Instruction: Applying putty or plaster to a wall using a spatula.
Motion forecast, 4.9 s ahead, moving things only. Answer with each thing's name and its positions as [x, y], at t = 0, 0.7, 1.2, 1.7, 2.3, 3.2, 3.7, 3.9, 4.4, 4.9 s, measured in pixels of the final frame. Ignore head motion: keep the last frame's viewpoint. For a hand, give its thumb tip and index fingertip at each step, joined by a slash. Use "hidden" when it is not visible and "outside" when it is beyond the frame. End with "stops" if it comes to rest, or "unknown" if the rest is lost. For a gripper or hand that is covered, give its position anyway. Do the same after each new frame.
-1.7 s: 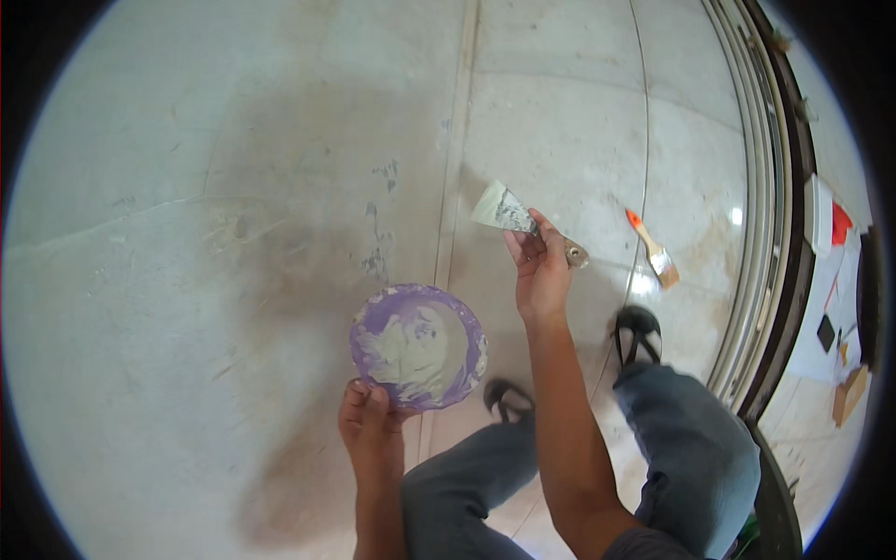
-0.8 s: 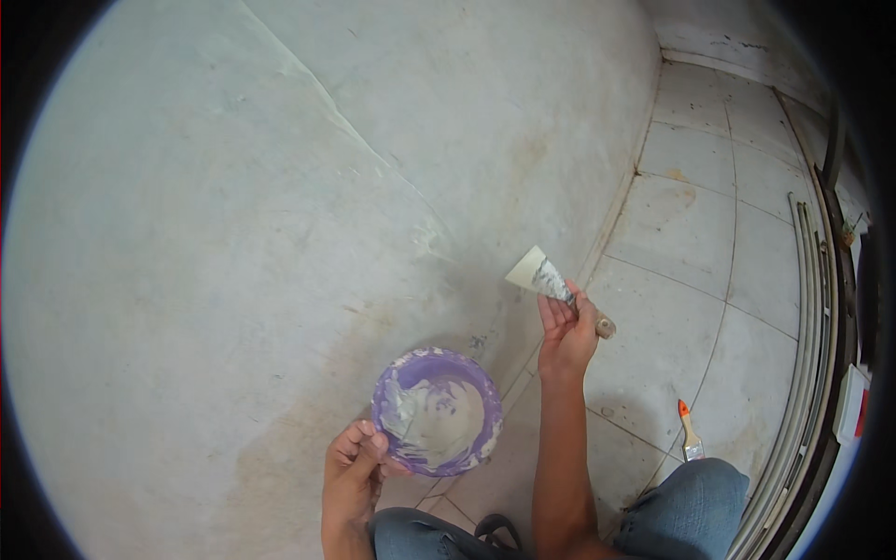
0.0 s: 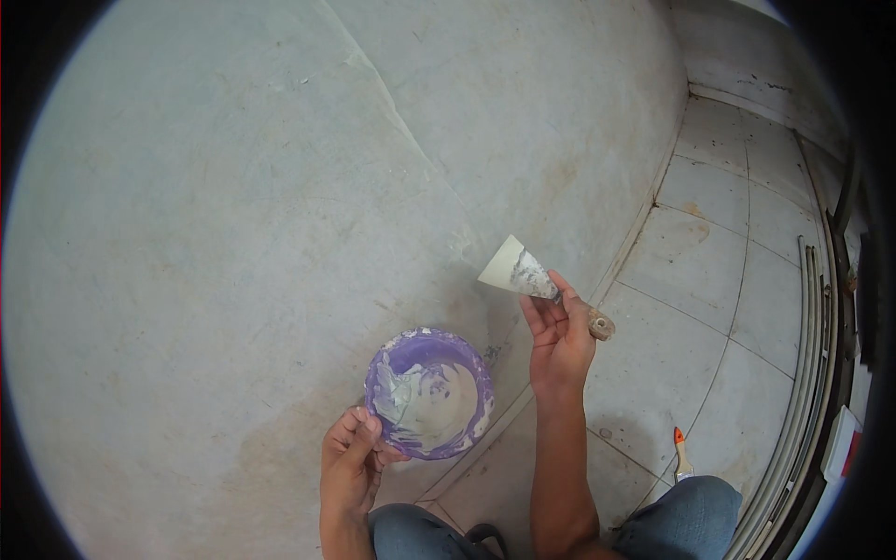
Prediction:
purple bowl of putty: [428, 393] [413, 409] outside [167, 535] [251, 514] [260, 496] [238, 499] [223, 498] [187, 508] [186, 521]
putty knife with wooden handle: [542, 284] [531, 298] [545, 286] [444, 242] [534, 343] [505, 309] [470, 283] [451, 254] [354, 161] [242, 89]
left hand: [369, 418]/[381, 422] [362, 436]/[369, 435] [212, 535]/[224, 531] [95, 476]/[124, 480] [182, 462]/[210, 468] [195, 452]/[224, 460] [176, 456]/[201, 462] [162, 457]/[186, 461] [141, 481]/[154, 483] [154, 507]/[166, 515]
right hand: [576, 295]/[553, 276] [556, 302]/[547, 286] [541, 273]/[538, 272] [424, 248]/[459, 221] [520, 337]/[528, 329] [501, 304]/[504, 293] [466, 279]/[469, 276] [448, 244]/[452, 243] [342, 147]/[364, 160] [223, 78]/[261, 87]

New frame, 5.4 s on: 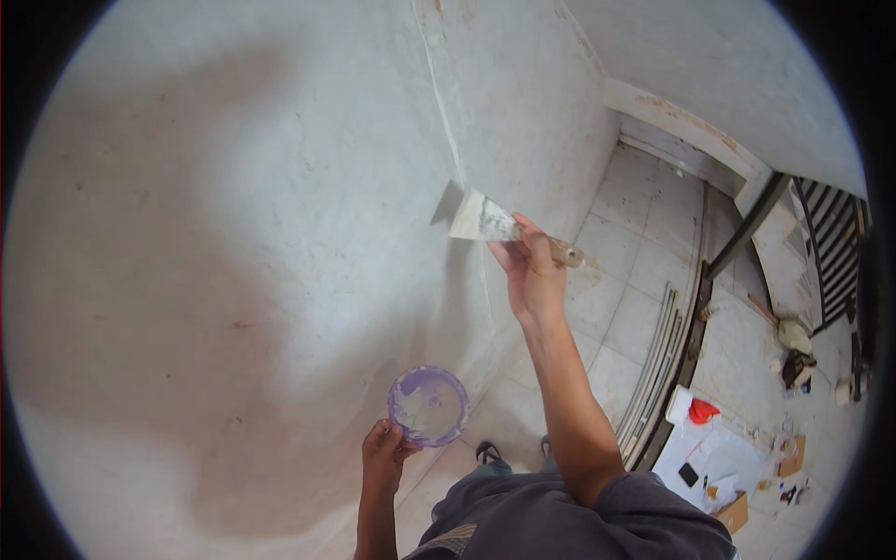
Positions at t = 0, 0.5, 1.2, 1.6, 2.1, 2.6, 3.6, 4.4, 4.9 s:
purple bowl of putty: [428, 406] [466, 409] [439, 420] [398, 454] hidden hidden [363, 520] outside outside
putty knife with wooden handle: [512, 230] [597, 275] [583, 318] [552, 274] [519, 242] [505, 258] [403, 360] [398, 404] [394, 457]
left hand: [400, 425]/[403, 427] [441, 430]/[443, 434] [418, 458]/[421, 460] [400, 489]/[398, 497] [397, 514]/[387, 509] [415, 489]/[405, 492] [346, 541]/[351, 534] outside outside
right hand: [531, 228]/[517, 217] [613, 268]/[596, 265] [592, 309]/[578, 308] [574, 272]/[560, 265] [545, 234]/[530, 227] [465, 225]/[453, 222] [422, 344]/[413, 348] [407, 383]/[394, 394] [398, 440]/[388, 443]

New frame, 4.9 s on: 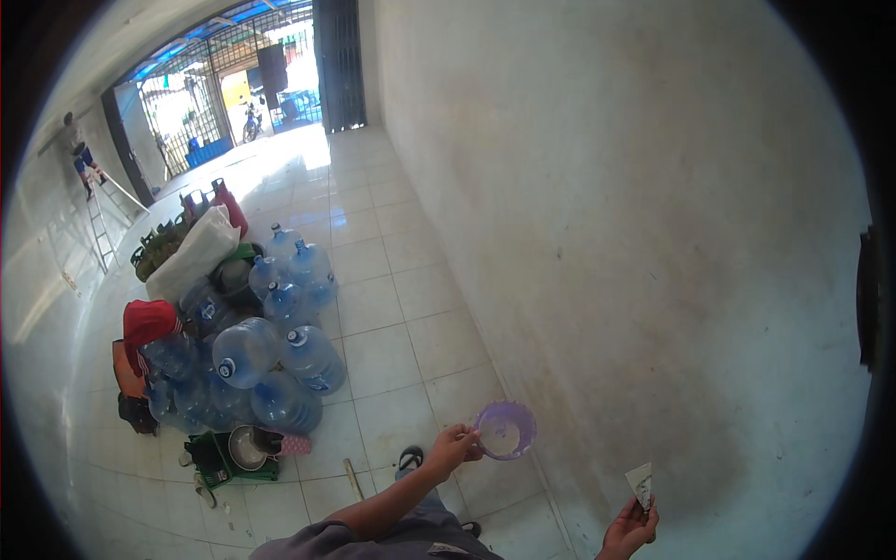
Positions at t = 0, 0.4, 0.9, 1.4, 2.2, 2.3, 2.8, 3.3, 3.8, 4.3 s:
purple bowl of putty: [504, 430] [449, 369] [393, 343] [385, 325] [368, 274] [349, 257] [350, 192] [328, 182] [319, 153] [310, 142]
putty knife with wooden handle: [643, 496] [607, 424] [494, 306] [452, 239] [316, 114] [325, 107] [355, 109] [366, 124] [379, 130] [362, 115]
left hand: [477, 432]/[477, 437] [422, 372]/[425, 379] [371, 348]/[375, 355] [364, 334]/[365, 339] [347, 279]/[348, 284] [335, 261]/[336, 266] [336, 198]/[336, 201] [321, 185]/[321, 188] [310, 155]/[309, 158] [303, 143]/[303, 146]
right hand: [658, 507]/[653, 495] [623, 433]/[617, 423] [515, 307]/[507, 301] [462, 236]/[454, 235] [342, 157]/[339, 166] [349, 152]/[347, 161] [351, 105]/[346, 112] [372, 118]/[367, 123] [386, 124]/[384, 127] [367, 111]/[366, 114]

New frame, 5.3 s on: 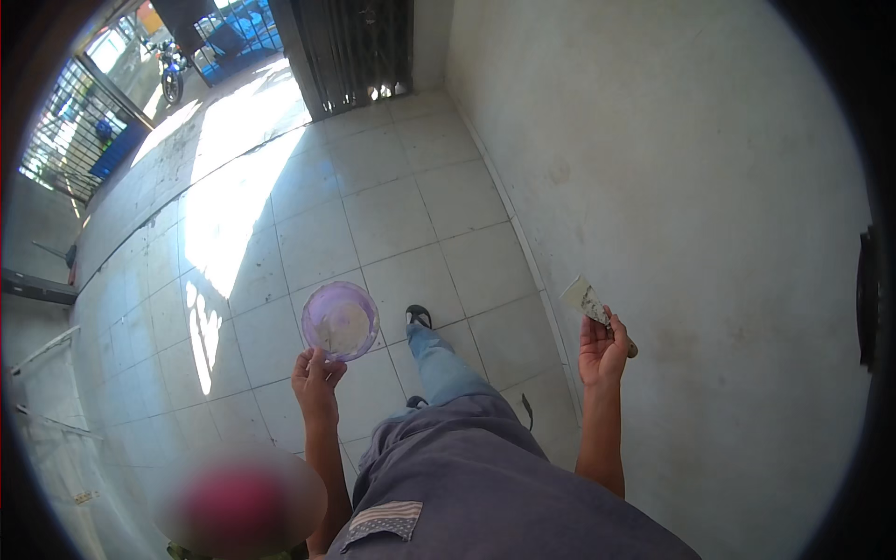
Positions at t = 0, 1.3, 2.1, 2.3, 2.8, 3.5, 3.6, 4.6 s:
purple bowl of putty: [340, 321] [317, 91] [367, 54] [368, 57] [362, 73] [365, 82] [367, 92] [407, 136]
putty knife with wooden handle: [598, 314] [487, 80] [470, 50] [461, 55] [440, 65] [431, 105] [429, 117] [421, 254]
left hand: [316, 346]/[319, 349] [295, 98]/[297, 105] [331, 59]/[333, 62] [339, 59]/[342, 60] [341, 73]/[341, 78] [347, 77]/[346, 83] [350, 86]/[348, 91] [396, 121]/[393, 126]
right hand: [617, 313]/[606, 304] [503, 77]/[498, 79] [479, 51]/[477, 51] [469, 56]/[467, 57] [446, 64]/[448, 66] [433, 104]/[437, 105] [431, 118]/[434, 118] [409, 266]/[421, 264]

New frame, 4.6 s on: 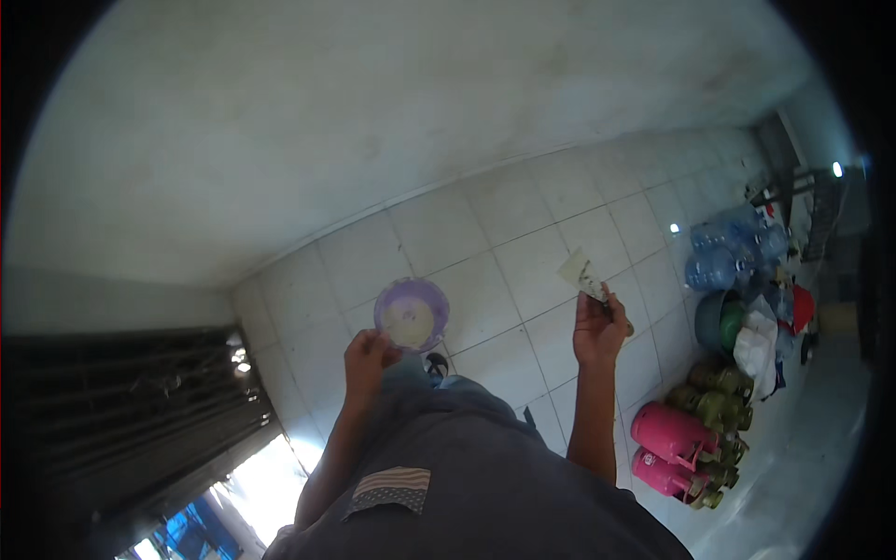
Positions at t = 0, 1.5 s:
purple bowl of putty: [410, 315] [410, 400]
putty knife with wooden handle: [594, 287] [510, 277]
left hand: [386, 333]/[389, 337] [405, 426]/[410, 425]
right hand: [617, 298]/[605, 286] [524, 269]/[508, 269]

